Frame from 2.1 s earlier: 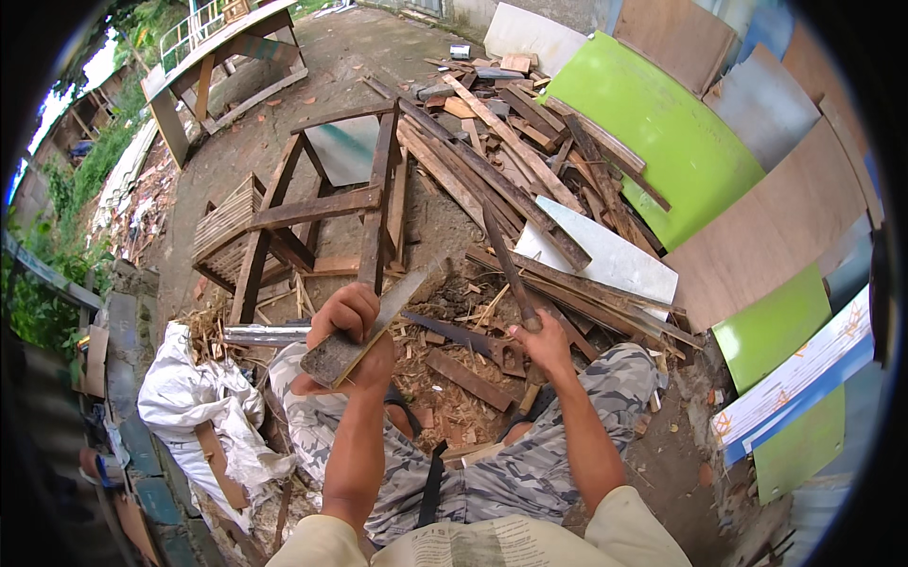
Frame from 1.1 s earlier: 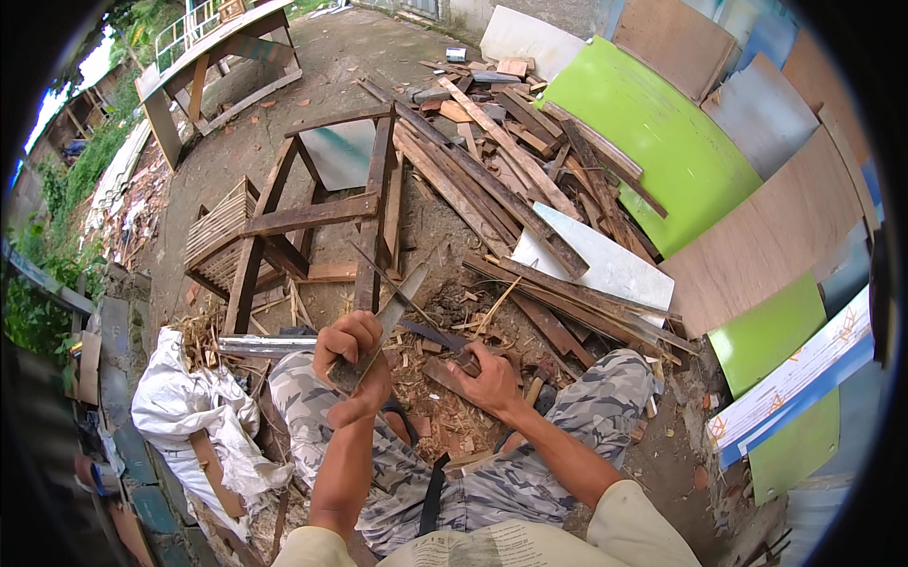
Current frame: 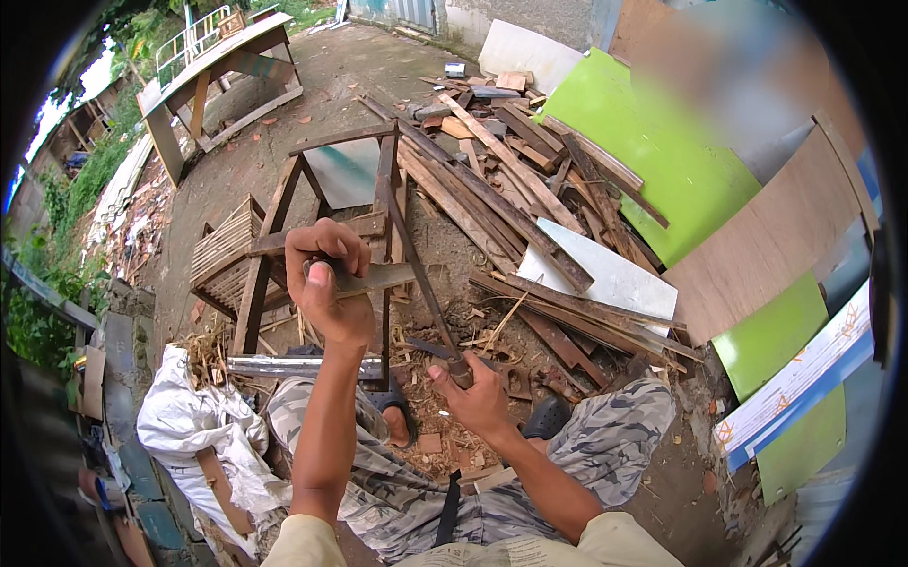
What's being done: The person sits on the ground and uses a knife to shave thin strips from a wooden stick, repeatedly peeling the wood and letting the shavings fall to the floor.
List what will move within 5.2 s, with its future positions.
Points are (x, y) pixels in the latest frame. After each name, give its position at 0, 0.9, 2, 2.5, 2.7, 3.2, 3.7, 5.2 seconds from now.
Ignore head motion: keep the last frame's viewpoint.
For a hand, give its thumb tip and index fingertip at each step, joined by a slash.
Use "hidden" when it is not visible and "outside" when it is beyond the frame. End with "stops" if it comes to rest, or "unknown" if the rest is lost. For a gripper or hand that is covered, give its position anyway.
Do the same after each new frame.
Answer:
long flat wooden stick: (372, 278) (368, 294) (355, 303) (346, 304) (352, 306) (352, 300) (330, 314) (355, 329)
long dark-bladed knife: (427, 293) (373, 310) (370, 315) (376, 307) (398, 298) (351, 316) (413, 308) (364, 328)
left hand: (315, 266)/(334, 264) (265, 313)/(289, 319) (263, 308)/(289, 318) (261, 312)/(292, 320) (264, 313)/(293, 321) (255, 312)/(280, 321) (204, 330)/(242, 333) (290, 326)/(304, 347)
right hand: (433, 369)/(451, 369) (405, 381)/(421, 378) (422, 380)/(434, 373) (419, 373)/(429, 361) (429, 366)/(439, 355) (417, 373)/(423, 358) (432, 363)/(443, 362) (408, 397)/(420, 388)

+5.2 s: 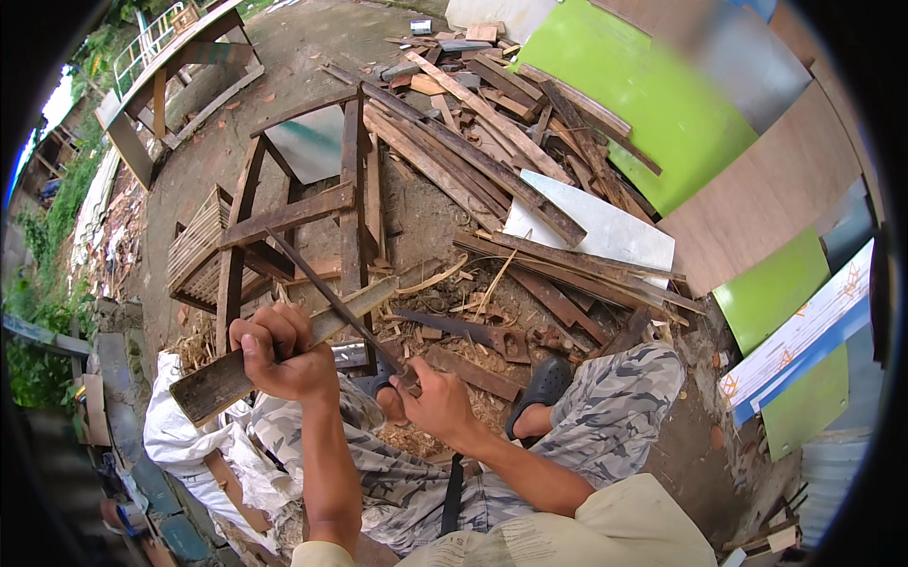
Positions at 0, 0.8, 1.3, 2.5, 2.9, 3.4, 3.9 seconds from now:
long flat wooden stick: (321, 325) (332, 331) (316, 326) (337, 325) (342, 328) (355, 323) (346, 318)
long dark-bladed knife: (343, 309) (410, 303) (373, 300) (351, 313) (384, 309) (413, 307) (414, 305)
left hand: (246, 335)/(269, 352) (252, 341)/(270, 355) (237, 332)/(257, 347) (265, 318)/(282, 337) (258, 332)/(282, 346) (268, 328)/(292, 298) (259, 316)/(282, 285)
right hand: (399, 379)/(411, 367) (420, 362)/(427, 350) (418, 361)/(424, 346) (405, 375)/(420, 366) (411, 377)/(425, 372) (419, 368)/(428, 364) (419, 364)/(430, 366)

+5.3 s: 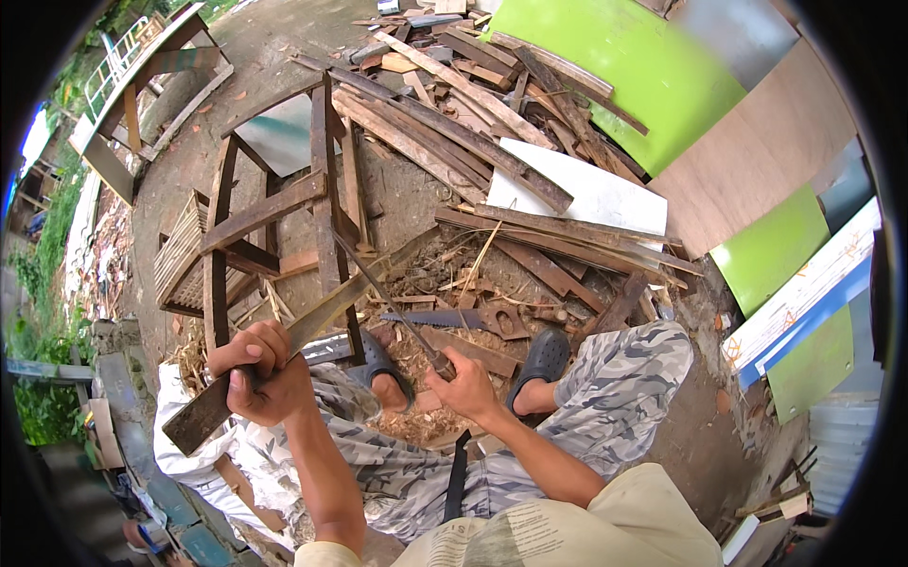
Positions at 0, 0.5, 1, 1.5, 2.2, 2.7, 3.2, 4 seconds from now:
long flat wooden stick: (306, 327) (310, 329) (308, 320) (302, 324) (300, 320) (300, 317) (286, 320) (294, 304)
long dark-bladed knife: (393, 306) (346, 317) (363, 298) (314, 327) (327, 320) (390, 273) (345, 307) (418, 268)
left hand: (235, 383)/(251, 354) (231, 385)/(247, 360) (213, 369)/(229, 346) (215, 372)/(227, 349) (217, 366)/(228, 344) (212, 366)/(224, 344) (210, 361)/(221, 339) (202, 336)/(215, 319)
right hand: (429, 371)/(439, 365) (400, 380)/(412, 373) (399, 363)/(410, 357) (385, 379)/(397, 371) (399, 353)/(411, 348) (418, 329)/(428, 332) (407, 344)/(415, 336) (429, 315)/(436, 311)

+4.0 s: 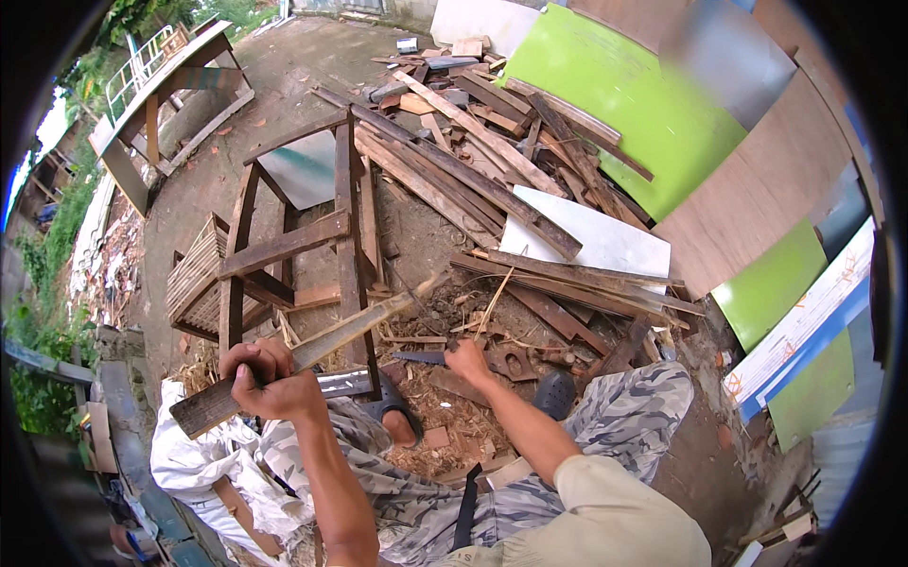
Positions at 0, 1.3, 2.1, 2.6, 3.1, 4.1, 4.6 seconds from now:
long flat wooden stick: (321, 344) (303, 314) (325, 317) (318, 318) (328, 306) (327, 286) (329, 281)
long dark-bladed knife: (428, 312) (386, 302) (431, 315) (423, 318) (410, 308) (387, 320) (426, 303)
left hand: (229, 368)/(242, 353) (211, 321)/(228, 307) (282, 342)/(270, 285) (286, 306)/(298, 321) (254, 314)/(269, 330) (238, 297)/(250, 315) (228, 282)/(241, 302)

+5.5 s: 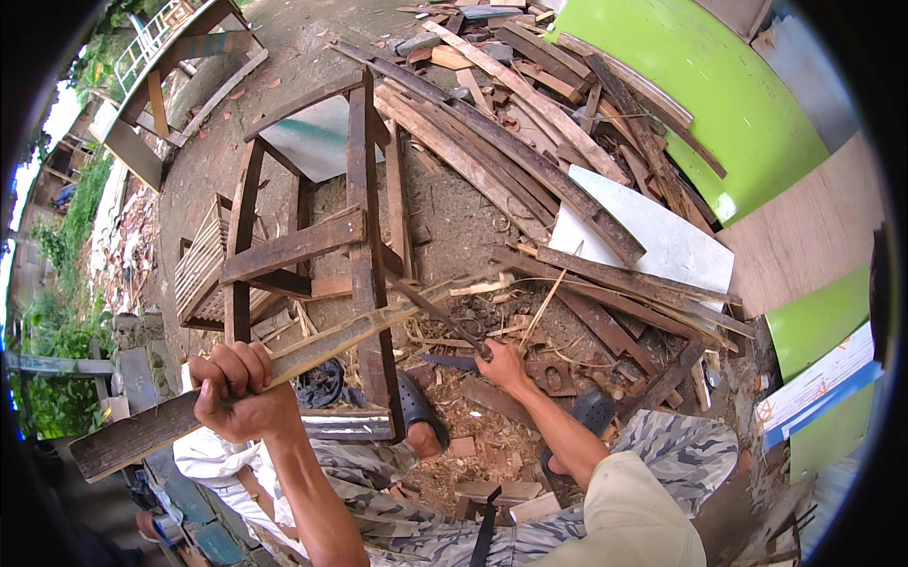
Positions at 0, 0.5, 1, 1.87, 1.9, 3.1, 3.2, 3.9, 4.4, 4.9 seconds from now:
long flat wooden stick: (321, 347) (351, 323) (328, 338) (328, 361) (328, 364) (386, 442) (372, 442) (346, 398) (332, 403) (335, 389)
long dark-bladed knife: (440, 315) (486, 294) (455, 321) (476, 319) (468, 320) (463, 343) (428, 348) (412, 345) (426, 339) (444, 343)
left hand: (204, 380)/(225, 388) (200, 364)/(225, 375) (195, 375)/(217, 387) (218, 383)/(237, 389) (223, 386)/(241, 391) (336, 480)/(335, 462) (325, 474)/(326, 460) (257, 431)/(272, 426) (250, 430)/(268, 427) (241, 421)/(260, 420)
right hand: (484, 353)/(492, 350) (492, 342)/(499, 339) (491, 354)/(497, 348) (485, 361)/(492, 358) (481, 366)/(487, 363) (472, 412)/(479, 401) (460, 412)/(466, 400) (451, 397)/(459, 386) (444, 382)/(453, 372) (461, 373)/(468, 368)

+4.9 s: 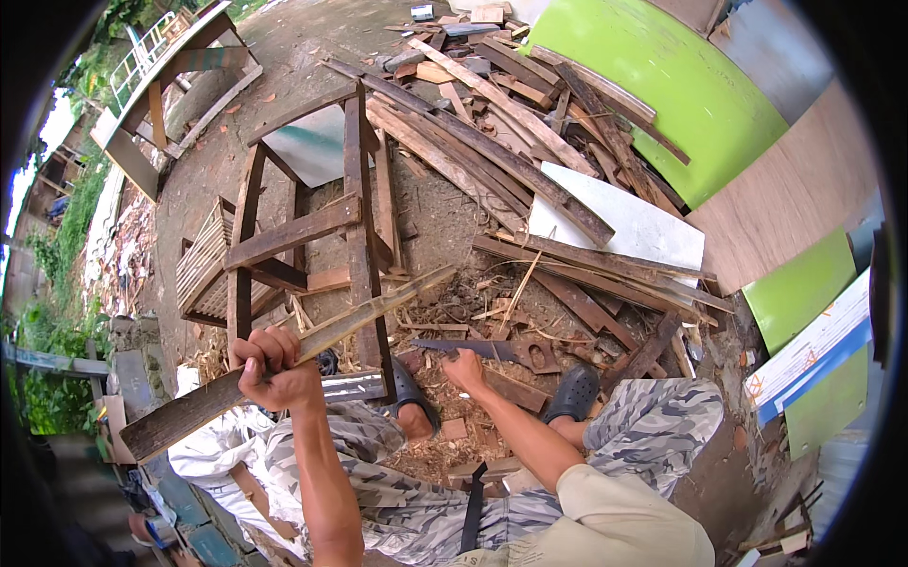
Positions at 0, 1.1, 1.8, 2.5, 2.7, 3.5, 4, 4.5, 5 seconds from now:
long flat wooden stick: (324, 336) (322, 308) (327, 303) (328, 296) (316, 307) (335, 297) stops
long dark-bladed knife: (423, 330) (392, 321) (403, 325) (464, 298) (410, 308) (420, 314) (419, 321) (432, 303) (454, 311)
left hand: (241, 362)/(257, 369) (199, 336)/(215, 351) (204, 326)/(221, 341) (200, 324)/(218, 340) (195, 334)/(212, 350) (206, 323)/(222, 339) (198, 329)/(214, 344) stops
right hand: (440, 356)/(447, 353) (429, 363)/(436, 357) (442, 355)/(449, 347) (465, 334)/(468, 335) (451, 337)/(457, 338) (439, 350)/(445, 346) (445, 360)/(452, 358) (446, 350)/(454, 347) (457, 342)/(464, 345)

